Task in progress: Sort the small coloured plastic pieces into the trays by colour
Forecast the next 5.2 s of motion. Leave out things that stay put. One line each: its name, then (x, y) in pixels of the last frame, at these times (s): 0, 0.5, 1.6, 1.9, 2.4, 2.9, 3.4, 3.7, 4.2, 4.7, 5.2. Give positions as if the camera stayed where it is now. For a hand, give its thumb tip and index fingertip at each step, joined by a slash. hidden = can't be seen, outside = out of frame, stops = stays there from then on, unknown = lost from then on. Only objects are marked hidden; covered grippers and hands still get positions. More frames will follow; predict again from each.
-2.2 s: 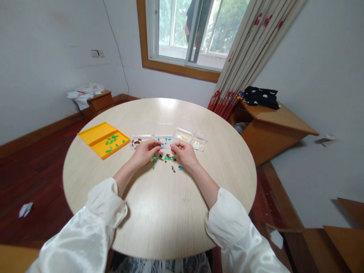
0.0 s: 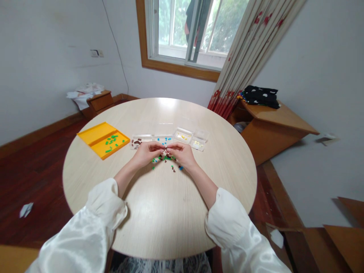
small brown plastic piece: (164, 149) (164, 149) (164, 149) (162, 149) (149, 138) hidden hidden hidden hidden hidden hidden
small brown plastic piece: hidden hidden hidden hidden (161, 157) (161, 157) (161, 157) (161, 157) (161, 157) (162, 157) (165, 150)
left hand: (167, 151)/(165, 149) (167, 152)/(166, 148) (165, 152)/(165, 151) (164, 150)/(164, 149) (149, 139)/(149, 139) (141, 140)/(142, 141) (141, 141)/(142, 142) (142, 141)/(142, 141) (141, 141)/(143, 141) (145, 140)/(149, 140) (161, 146)/(159, 151)
right hand: (166, 150)/(167, 148) (165, 150)/(167, 148) (164, 152)/(165, 150) (163, 152)/(163, 148) (165, 153)/(163, 153) (167, 156)/(163, 156) (167, 155)/(163, 156) (168, 155)/(165, 155) (163, 160)/(161, 160) (164, 159)/(162, 160) (166, 152)/(164, 152)

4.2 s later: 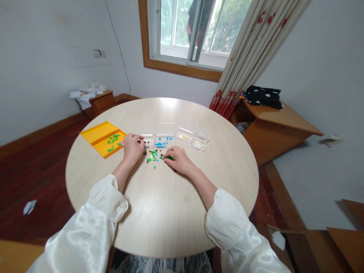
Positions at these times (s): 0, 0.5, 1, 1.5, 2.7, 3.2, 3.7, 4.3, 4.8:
small brown plastic piece: (162, 157) (163, 157) (166, 150) (164, 148) hidden hidden hidden hidden hidden
left hand: (142, 140)/(144, 140) (146, 140)/(150, 140) (162, 146)/(160, 151) (163, 146)/(164, 150) (152, 138)/(153, 137) stops
right hand: (164, 160)/(162, 159) (165, 159)/(163, 160) (167, 151)/(165, 152) (166, 150)/(163, 149) (164, 160)/(161, 161) (163, 160)/(161, 160) (166, 154)/(161, 150) (168, 154)/(162, 149) (168, 152)/(163, 147)

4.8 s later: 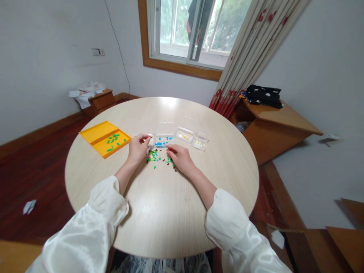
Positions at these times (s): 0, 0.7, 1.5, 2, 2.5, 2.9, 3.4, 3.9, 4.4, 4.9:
small brown plastic piece: (167, 147) (166, 150) (166, 150) (166, 151) (167, 150) (166, 148) (164, 150) (151, 137) hidden hidden
left hand: (150, 138)/(152, 138) (150, 138)/(152, 138) (148, 140)/(150, 140) (147, 138)/(149, 139) (146, 136)/(144, 143) (162, 145)/(162, 147) (166, 150)/(165, 153) (150, 138)/(150, 139) (143, 137)/(140, 128) (158, 141)/(158, 144)
right hand: (168, 152)/(163, 147) (166, 154)/(163, 150) (166, 156)/(163, 151) (166, 154)/(163, 151) (167, 154)/(163, 150) (168, 151)/(163, 144) (166, 152)/(163, 144) (170, 154)/(170, 155) (172, 152)/(170, 154) (169, 151)/(166, 149)

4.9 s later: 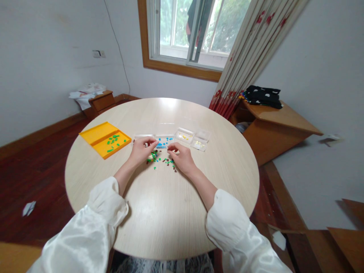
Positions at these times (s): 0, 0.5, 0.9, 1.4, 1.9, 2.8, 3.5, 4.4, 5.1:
left hand: (158, 142)/(158, 144) (166, 153)/(165, 157) (156, 141)/(156, 144) (146, 137)/(146, 137) (149, 140)/(150, 139) (150, 139)/(151, 138) (148, 138)/(149, 136) (150, 137)/(151, 136) (141, 139)/(144, 135)
right hand: (168, 151)/(166, 150) (165, 154)/(162, 153) (168, 155)/(166, 157) (167, 159)/(167, 161) (169, 154)/(167, 153) (167, 152)/(170, 153) (170, 150)/(167, 149) (175, 151)/(172, 152) (172, 157)/(169, 157)

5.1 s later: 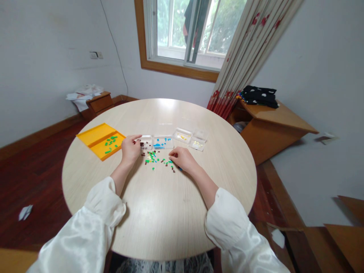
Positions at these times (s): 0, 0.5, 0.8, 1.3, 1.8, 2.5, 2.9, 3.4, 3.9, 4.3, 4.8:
left hand: (139, 140)/(143, 136) (148, 141)/(151, 139) (164, 153)/(164, 154) (165, 154)/(166, 156) (166, 149)/(167, 148) (168, 151)/(167, 149) (167, 150)/(166, 148) (167, 149)/(166, 149) (166, 150)/(164, 148) stops
right hand: (171, 157)/(168, 157) (173, 158)/(167, 154) (171, 158)/(167, 156) (171, 156)/(168, 158) (170, 148)/(167, 149) (167, 149)/(163, 150) (167, 147)/(165, 148) (168, 146)/(168, 143) (166, 147)/(167, 145) stops

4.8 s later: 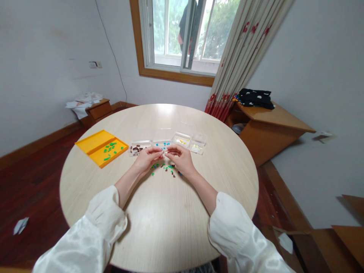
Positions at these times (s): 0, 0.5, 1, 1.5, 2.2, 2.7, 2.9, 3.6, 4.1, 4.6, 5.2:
small white plastic piece: (164, 152) (164, 153) (166, 153) (166, 154) (166, 153) (166, 154) (166, 154) (164, 151) (164, 151) (164, 151) (171, 148)
right hand: (165, 154)/(166, 150) (164, 154)/(166, 149) (165, 155)/(165, 149) (166, 154)/(166, 149) (165, 153)/(168, 151) (164, 153)/(170, 154) (164, 152)/(170, 153) (166, 151)/(169, 153) (166, 153)/(166, 153) (165, 152)/(163, 153) (171, 149)/(168, 149)

